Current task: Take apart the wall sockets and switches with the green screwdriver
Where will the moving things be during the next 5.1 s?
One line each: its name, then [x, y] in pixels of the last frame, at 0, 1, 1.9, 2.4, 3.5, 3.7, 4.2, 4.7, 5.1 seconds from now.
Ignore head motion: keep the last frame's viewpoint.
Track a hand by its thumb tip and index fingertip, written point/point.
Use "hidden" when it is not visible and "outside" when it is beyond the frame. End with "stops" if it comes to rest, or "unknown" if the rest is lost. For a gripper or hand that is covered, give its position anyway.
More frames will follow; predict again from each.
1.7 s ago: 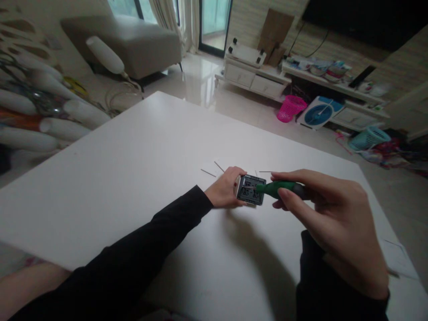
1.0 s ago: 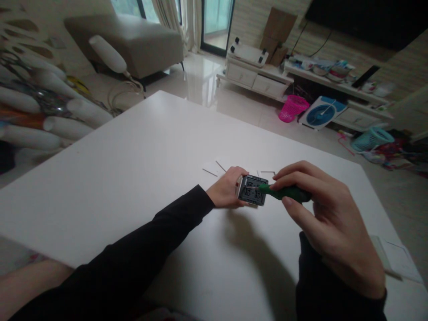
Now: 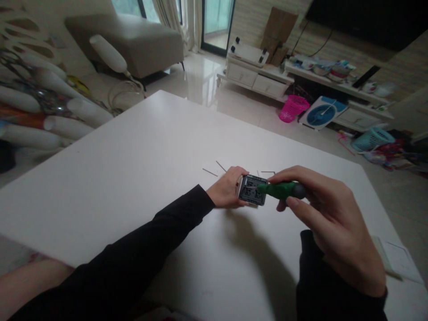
green screwdriver: [276, 190] [277, 191] [277, 191] [274, 188] [273, 206] [272, 202] [276, 193] [276, 185] [273, 184]
right hand: [281, 195]/[268, 188] [281, 191]/[269, 191] [273, 188]/[268, 192] [275, 197]/[265, 173] [278, 220]/[261, 209] [268, 216]/[254, 197] [263, 192]/[273, 193] [256, 184]/[260, 183] [275, 187]/[265, 181]

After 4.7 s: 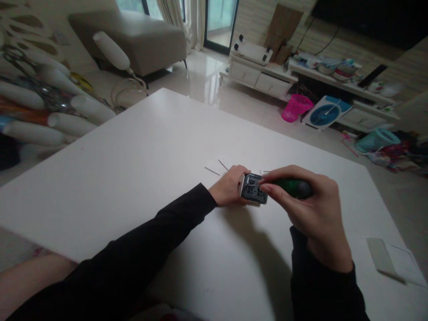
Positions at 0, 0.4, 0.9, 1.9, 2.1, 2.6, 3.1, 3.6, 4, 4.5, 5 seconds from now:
wall switch body with dark mechanism: [254, 188] [253, 188] [254, 188] [253, 191] [252, 190] [254, 193] [261, 197] [258, 210] [238, 238] [220, 248] [216, 245]
green screwdriver: [281, 185] [279, 184] [284, 180] [325, 233] [326, 252] [314, 249] [310, 241] [309, 238] [310, 241] [310, 242] [314, 238]
left hand: [254, 204]/[252, 177] [253, 205]/[251, 176] [256, 206]/[251, 177] [251, 209]/[249, 179] [251, 210]/[250, 179] [251, 213]/[252, 183] [259, 216]/[263, 187] [254, 234]/[261, 203] [227, 272]/[242, 234] [212, 281]/[220, 233] [209, 207]/[215, 190]
right hand: [261, 184]/[264, 183] [280, 187]/[270, 181] [287, 169]/[287, 178] [313, 245]/[312, 230] [324, 272]/[316, 252] [302, 263]/[304, 251] [307, 262]/[304, 252] [313, 269]/[308, 251] [318, 276]/[319, 260] [317, 274]/[318, 260] [329, 280]/[324, 266]

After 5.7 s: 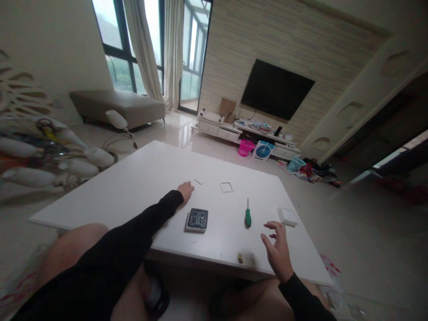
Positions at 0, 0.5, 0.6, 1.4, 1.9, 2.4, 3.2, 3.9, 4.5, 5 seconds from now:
wall switch body with dark mechanism: [197, 219] [197, 219] [197, 219] [197, 219] [197, 219] [210, 215] stops
white switch rocker cover: [192, 186] [193, 189] [194, 192] [223, 220] [227, 219] [229, 212] [216, 216] stops
left hand: [195, 194]/[194, 189] [197, 196]/[197, 190] [199, 195]/[199, 190] [234, 221]/[227, 218] [212, 228]/[210, 205] stops
right hand: [264, 233]/[264, 227] [256, 252]/[257, 240] [250, 252]/[249, 239] [231, 233]/[226, 217] [233, 231]/[230, 218] [232, 220]/[226, 208] [221, 223]/[215, 214] [220, 223]/[214, 214] [217, 221]/[215, 210] [217, 221]/[217, 209]

